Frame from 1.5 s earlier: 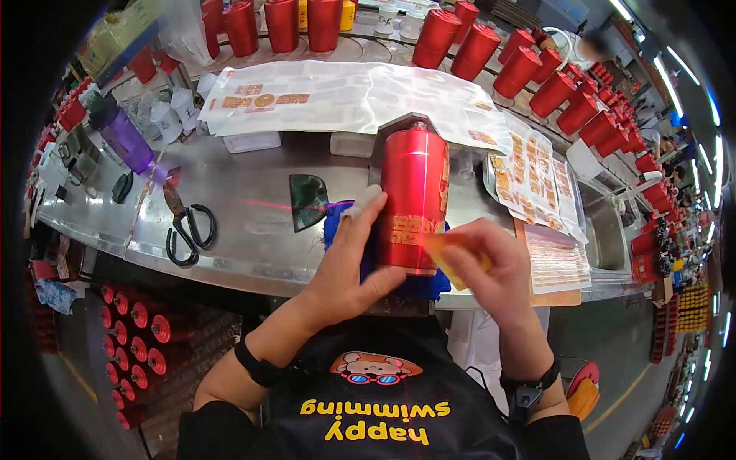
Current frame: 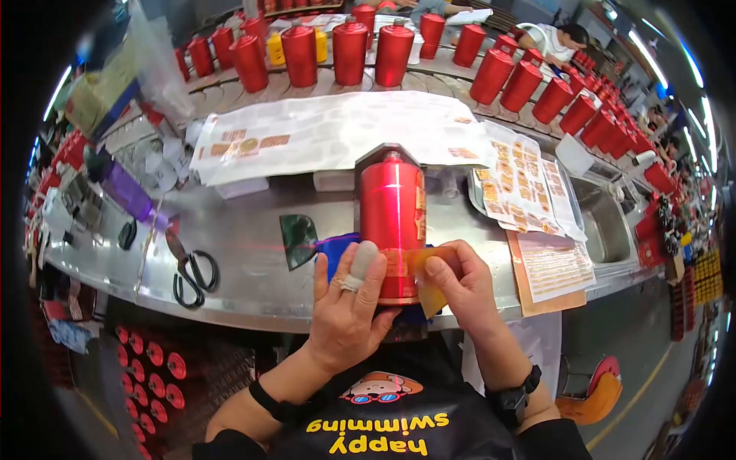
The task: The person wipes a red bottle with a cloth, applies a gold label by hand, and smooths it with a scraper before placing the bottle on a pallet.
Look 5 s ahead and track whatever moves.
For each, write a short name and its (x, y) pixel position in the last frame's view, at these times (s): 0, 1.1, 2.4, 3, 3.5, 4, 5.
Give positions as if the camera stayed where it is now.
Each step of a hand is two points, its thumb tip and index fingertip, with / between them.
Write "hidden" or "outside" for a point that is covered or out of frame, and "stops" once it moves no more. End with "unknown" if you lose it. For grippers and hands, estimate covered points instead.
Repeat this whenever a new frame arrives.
yellow scraper: (430, 279) (463, 278) (453, 299) (431, 296) (405, 314) (418, 315) (497, 282)
left hand: (393, 308)/(381, 254) (427, 294)/(436, 250) (403, 308)/(378, 242) (403, 306)/(375, 241) (391, 301)/(371, 240) (393, 301)/(372, 240) (396, 301)/(356, 237)
right hand: (428, 262)/(428, 260) (467, 260)/(464, 257) (436, 306)/(442, 289) (440, 306)/(446, 295) (419, 329)/(421, 320) (425, 323)/(434, 317) (498, 281)/(495, 260)

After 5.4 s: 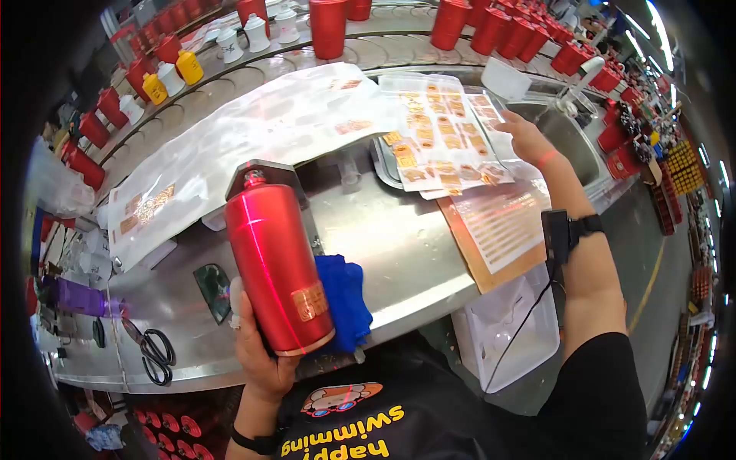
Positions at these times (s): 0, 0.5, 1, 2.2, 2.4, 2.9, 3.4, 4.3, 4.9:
red bottle: (279, 264) (277, 267) (277, 265) (273, 267) (264, 274) stops
small gold label with square seal: (492, 122) (351, 84) hidden (257, 172) (244, 275) (254, 269) (258, 250) (264, 250) (266, 250)
left hand: (298, 350)/(242, 290) (307, 346)/(242, 289) (303, 344)/(242, 288) (308, 343)/(240, 284) (311, 348)/(234, 288) (264, 252)/(222, 211) (245, 232)/(228, 203) (259, 250)/(226, 209) (243, 252)/(224, 213)
right hand: (520, 137)/(495, 128) (369, 84)/(359, 79) (364, 78)/(375, 72) (293, 161)/(296, 151) (278, 241)/(272, 231) (261, 228)/(256, 216) (286, 274)/(264, 232) (286, 281)/(269, 230) (291, 284)/(275, 234)

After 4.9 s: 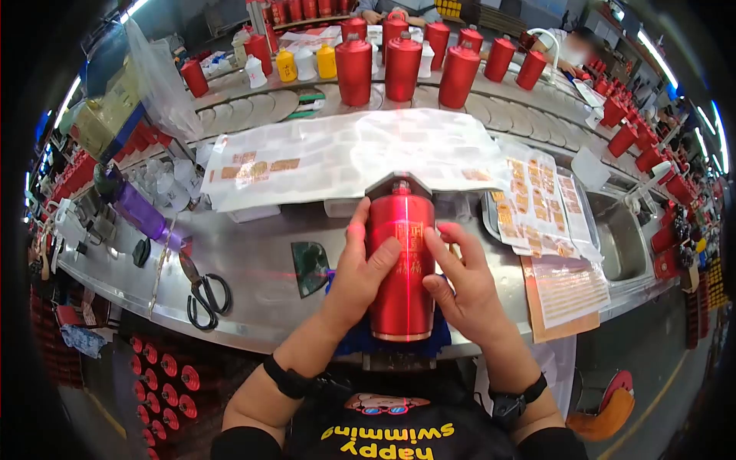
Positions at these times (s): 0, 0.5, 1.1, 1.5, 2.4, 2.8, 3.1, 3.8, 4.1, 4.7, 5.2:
red bottle: (401, 264) (402, 264) (403, 264) (401, 264) (403, 265) (400, 265) (407, 264) (204, 439) outside (174, 451) (166, 452)
yellow scraper: hidden hidden hidden hidden (468, 248) (461, 261) (455, 273) (440, 299) (312, 330) (289, 304) hidden
left hand: (394, 240)/(368, 204) (401, 251)/(370, 210) (404, 252)/(370, 209) (377, 281)/(348, 228) (418, 309)/(427, 249) (373, 198)/(387, 198) (415, 183)/(419, 195) (144, 416)/(147, 397) (172, 459)/outside (160, 451)/(164, 449) (162, 449)/(159, 452)
right hand: (422, 280)/(427, 236) (420, 286)/(424, 243) (444, 263)/(451, 228) (407, 285)/(403, 275) (460, 235)/(464, 231) (388, 243)/(394, 237) (422, 304)/(422, 291) (455, 292)/(443, 270) (304, 327)/(302, 302) (270, 289)/(276, 275) (297, 101)/(279, 101)

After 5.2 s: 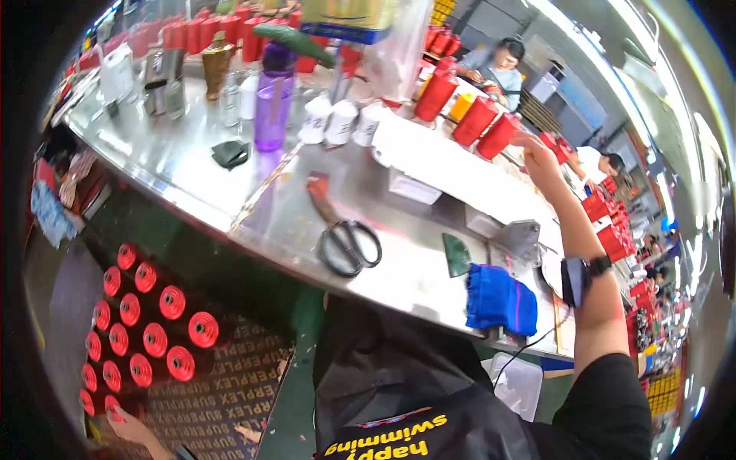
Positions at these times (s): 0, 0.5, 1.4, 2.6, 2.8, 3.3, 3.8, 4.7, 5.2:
red bottle: (499, 136) (494, 133) (574, 247) (518, 275) (517, 275) (504, 278) (502, 276) (533, 269) (533, 269)
long gold label with large characters: hidden hidden hidden hidden hidden (561, 312) (561, 309) (580, 300) (570, 302)
left hand: (112, 404)/(105, 406) (252, 321)/(234, 305) (590, 264)/(562, 218) (519, 318)/(515, 271) (520, 314)/(516, 272) (509, 319)/(502, 273) (509, 315)/(495, 271) (590, 305)/(581, 295) (587, 306)/(595, 294)
right hand: (525, 152)/(511, 141) (512, 120)/(512, 112) (599, 198)/(592, 199) (564, 290)/(559, 275) (575, 287)/(571, 280) (574, 277)/(568, 273) (575, 314)/(575, 305) (602, 297)/(596, 299) (598, 306)/(589, 304)

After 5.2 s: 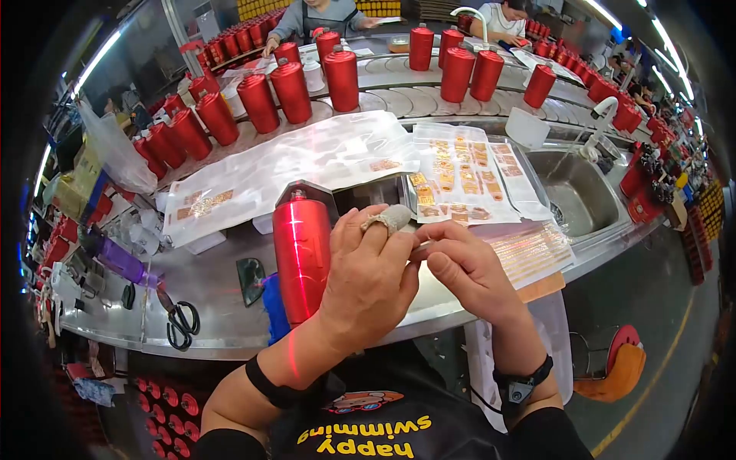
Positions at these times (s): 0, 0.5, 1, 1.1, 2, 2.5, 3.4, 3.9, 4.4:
long gold label with large characters: (459, 232) (404, 266) (452, 185) (451, 163) (395, 202) (325, 245) (323, 246) (323, 246) hidden
left hand: (413, 266)/(415, 236) (397, 270)/(397, 262) (373, 272)/(372, 266) (339, 273)/(342, 269) (324, 338)/(271, 268) (292, 267)/(266, 231) (292, 253)/(276, 224) (297, 256)/(275, 223) (286, 229)/(282, 212)
right hand: (426, 262)/(416, 260) (425, 267)/(432, 263) (456, 153)/(464, 149) (450, 140)/(458, 138) (374, 180)/(389, 171) (294, 211)/(303, 202) (290, 206)/(303, 199) (290, 205)/(302, 198) (284, 208)/(292, 200)

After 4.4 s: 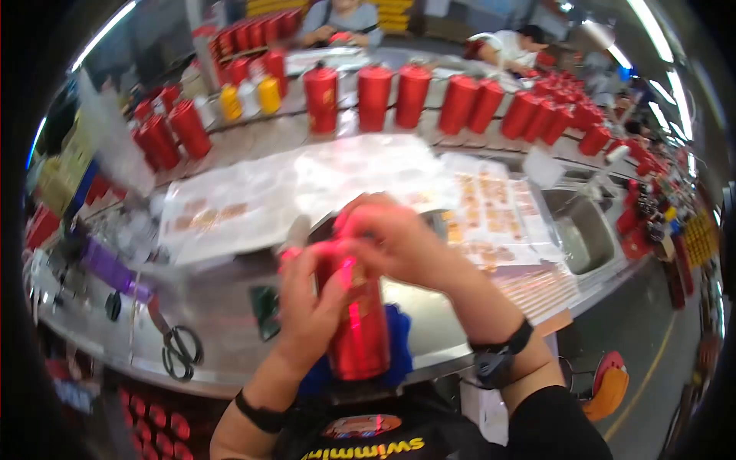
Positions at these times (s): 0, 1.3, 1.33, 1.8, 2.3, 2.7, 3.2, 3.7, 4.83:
long gold label with large characters: hidden (392, 180) (390, 179) (371, 287) (351, 286) stops
left hand: (344, 274)/(338, 252) (342, 309)/(311, 262) (341, 308)/(312, 262) (327, 297)/(309, 256) (351, 302)/(312, 256) (354, 303)/(314, 254) (346, 300)/(314, 254) stops
right hand: (344, 249)/(353, 240) (391, 164)/(396, 159) (392, 164)/(398, 159) (371, 251)/(381, 243) (352, 254)/(364, 249) (350, 254)/(362, 249) (349, 253)/(361, 249) (349, 253)/(361, 248) (377, 308)/(366, 270)

